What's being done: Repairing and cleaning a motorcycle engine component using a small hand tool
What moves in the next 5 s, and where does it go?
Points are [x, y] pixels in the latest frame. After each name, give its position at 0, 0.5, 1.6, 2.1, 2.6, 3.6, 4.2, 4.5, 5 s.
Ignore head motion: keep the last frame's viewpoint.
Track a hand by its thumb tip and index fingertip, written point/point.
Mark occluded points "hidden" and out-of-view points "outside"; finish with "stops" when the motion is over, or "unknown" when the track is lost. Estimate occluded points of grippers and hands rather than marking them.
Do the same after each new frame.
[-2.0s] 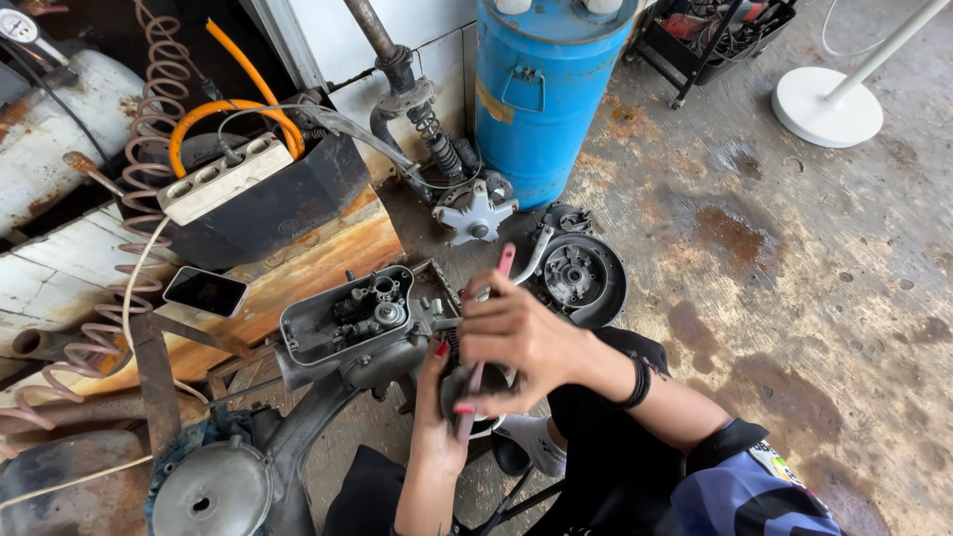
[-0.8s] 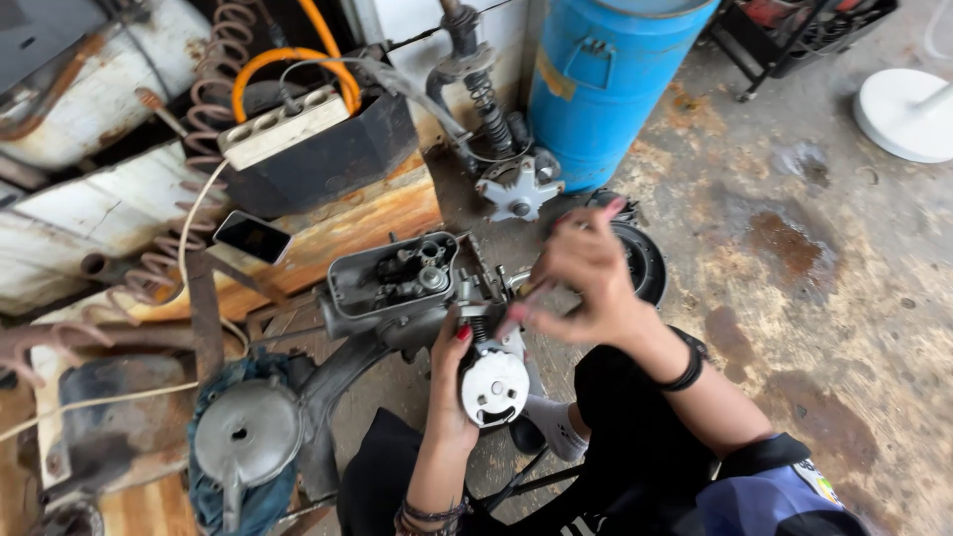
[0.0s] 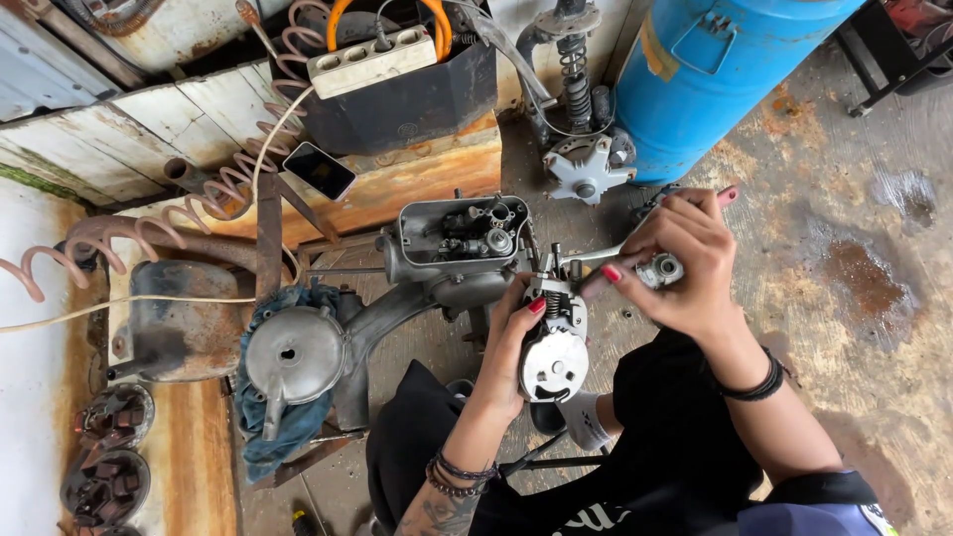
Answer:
grey metal gear selector housing: [552, 348] [555, 351] [559, 384] [556, 375] [617, 419] [651, 525] [533, 331] [464, 281] [463, 276]
small red-handled brush: [652, 247] [633, 280] [681, 257] [635, 275] [761, 335] outside [592, 296] [541, 216] [545, 243]
left hand: [553, 297]/[546, 270] [554, 301]/[558, 275] [570, 340]/[586, 327] [550, 325]/[578, 314] [594, 353]/[635, 337] outside/[652, 456] [517, 329]/[547, 260] [415, 244]/[473, 232] [427, 234]/[475, 220]
right hand: [594, 277]/[625, 268] [581, 318]/[611, 297] [637, 296]/[643, 294] [633, 264]/[624, 270] [765, 341]/[732, 315] outside [588, 305]/[591, 295] [486, 236]/[509, 241] [511, 253]/[523, 259]

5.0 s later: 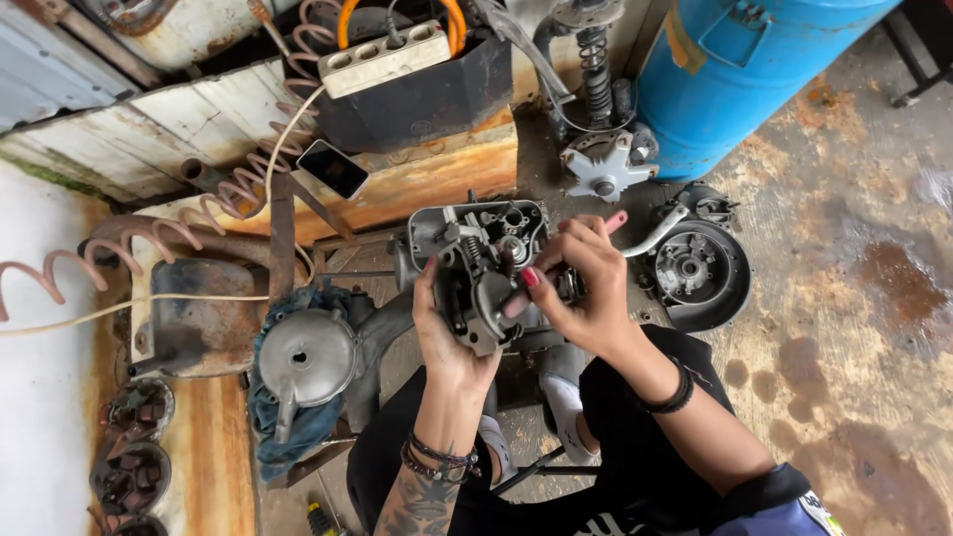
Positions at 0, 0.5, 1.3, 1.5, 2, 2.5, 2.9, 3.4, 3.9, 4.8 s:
grey metal gear selector housing: [476, 295] [454, 282] [729, 371] [896, 504] outside outside outside outside outside outside
small red-handled brush: [563, 265] [543, 265] [843, 429] outside outside outside outside outside outside outside
left hand: [439, 252]/[489, 235] [395, 284]/[460, 236] [768, 443]/[720, 302] [935, 525]/[870, 423] outside outside outside outside outside outside
right hand: [527, 276]/[538, 280] [564, 271]/[565, 240] [839, 444]/[859, 434] outside outside outside outside outside outside outside

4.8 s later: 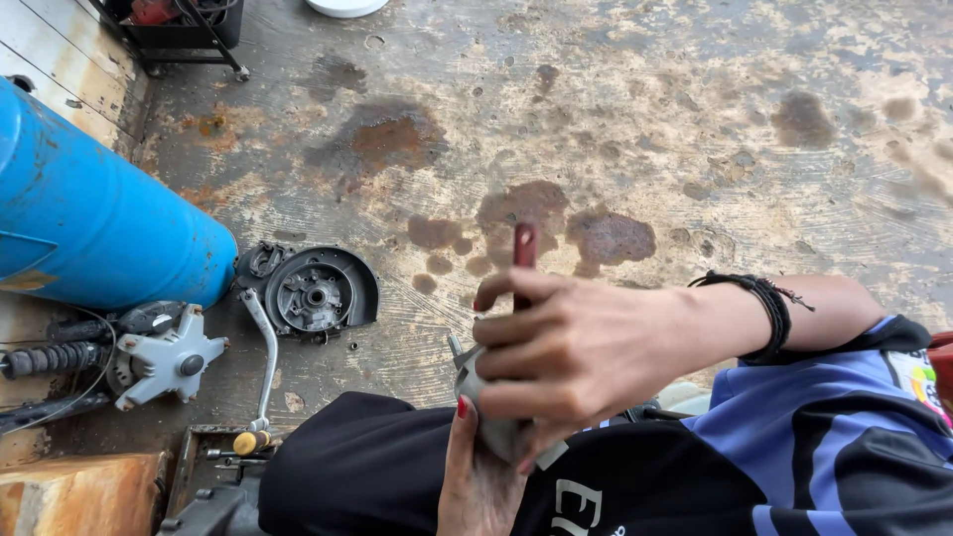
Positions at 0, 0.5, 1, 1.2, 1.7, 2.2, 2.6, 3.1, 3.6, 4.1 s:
grey metal gear selector housing: [499, 417] [507, 428] [495, 419] [490, 419] [462, 442] [456, 445] [453, 451] [456, 455] [460, 477] [454, 459]
small red-handled brush: [524, 335] [526, 309] [514, 298] [514, 289] [476, 340] [464, 365] [452, 384] [471, 406] [478, 307] [524, 436]
left hand: [463, 401]/[491, 380] [465, 404]/[504, 373] [450, 406]/[493, 376] [445, 412]/[479, 372] [417, 434]/[458, 387] [419, 435]/[457, 394] [418, 450]/[465, 406] [424, 453]/[466, 411] [408, 481]/[454, 416] [396, 452]/[448, 405]
right hand: [504, 473]/[503, 393] [505, 442]/[506, 371] [499, 428]/[508, 356] [497, 417]/[500, 348] [472, 476]/[480, 393] [453, 502]/[463, 416] [446, 520]/[453, 432] outside/[472, 464] [443, 435]/[455, 364] [494, 468]/[488, 482]

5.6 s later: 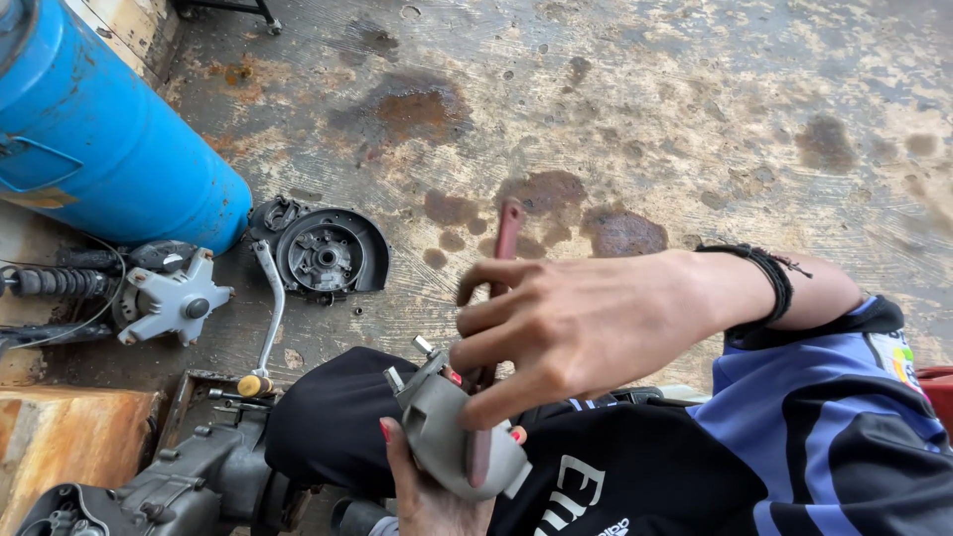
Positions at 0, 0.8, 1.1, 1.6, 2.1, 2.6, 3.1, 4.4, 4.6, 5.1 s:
grey metal gear selector housing: [454, 432] outside outside outside outside outside outside outside outside outside
small red-handled brush: [493, 342] outside outside outside outside outside outside outside outside outside
left hand: [383, 427]/[449, 378] outside outside outside outside outside outside outside outside outside
right hand: [496, 415]/[479, 427] outside outside outside outside outside outside outside outside outside

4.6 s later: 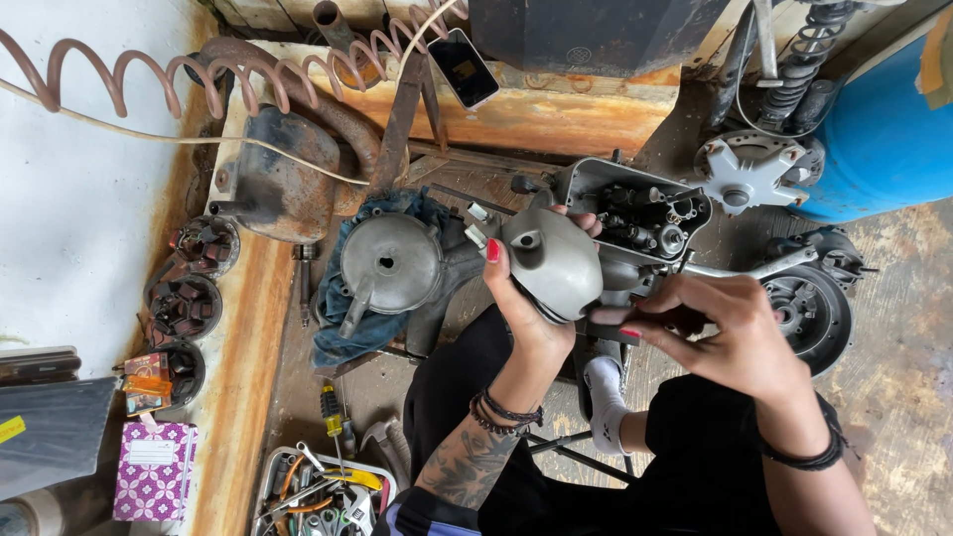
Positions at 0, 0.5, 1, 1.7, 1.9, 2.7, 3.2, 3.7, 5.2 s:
grey metal gear selector housing: [548, 262] [562, 255] [587, 259] [623, 281] [638, 282] [636, 281] [619, 284] [610, 278] [605, 294]
small red-handled brush: [667, 317] [706, 292] [700, 304] [768, 264] [768, 276] [761, 266] [745, 259] [737, 277] [721, 296]
left hand: [495, 244]/[563, 216] [519, 231]/[563, 206] [545, 221]/[600, 210] [619, 256]/[635, 247] [648, 268]/[651, 267] [663, 272]/[654, 257] [583, 230]/[608, 237] [556, 227]/[636, 222] [569, 268]/[664, 204]
right hand: [630, 331]/[647, 312] [638, 290]/[675, 288] [668, 318]/[681, 300] [698, 286]/[718, 288] [698, 295]/[717, 292] [703, 278]/[721, 288] [690, 286]/[708, 286] [667, 301]/[684, 294] [680, 334]/[697, 310]

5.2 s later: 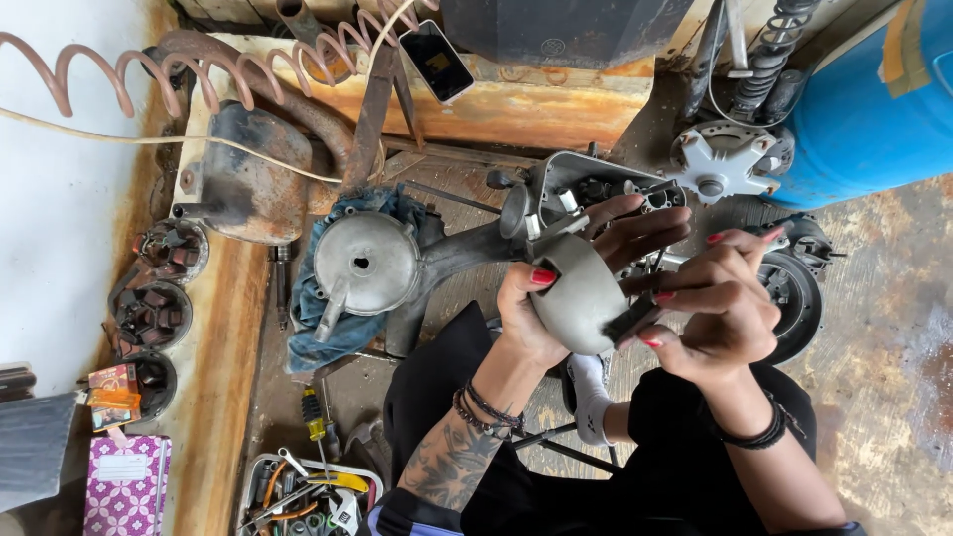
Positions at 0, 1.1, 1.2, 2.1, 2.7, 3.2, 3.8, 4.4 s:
grey metal gear selector housing: [578, 292] [551, 282] [547, 280] [557, 285] [547, 292] [538, 278] [535, 277] [561, 284]
small red-handled brush: [692, 290] [675, 315] [652, 325] [630, 363] [630, 344] [668, 297] [677, 289] [667, 317]
left hand: [541, 266]/[635, 199] [514, 267]/[587, 187] [514, 269]/[575, 187] [526, 279]/[597, 212] [505, 268]/[588, 217] [494, 252]/[552, 215] [492, 245]/[550, 230] [537, 266]/[574, 238]
right hand: [653, 330]/[670, 305] [667, 331]/[681, 306] [638, 330]/[645, 310] [611, 356]/[632, 339] [623, 326]/[641, 323] [624, 328]/[625, 315] [625, 319]/[628, 317] [628, 334]/[639, 324]

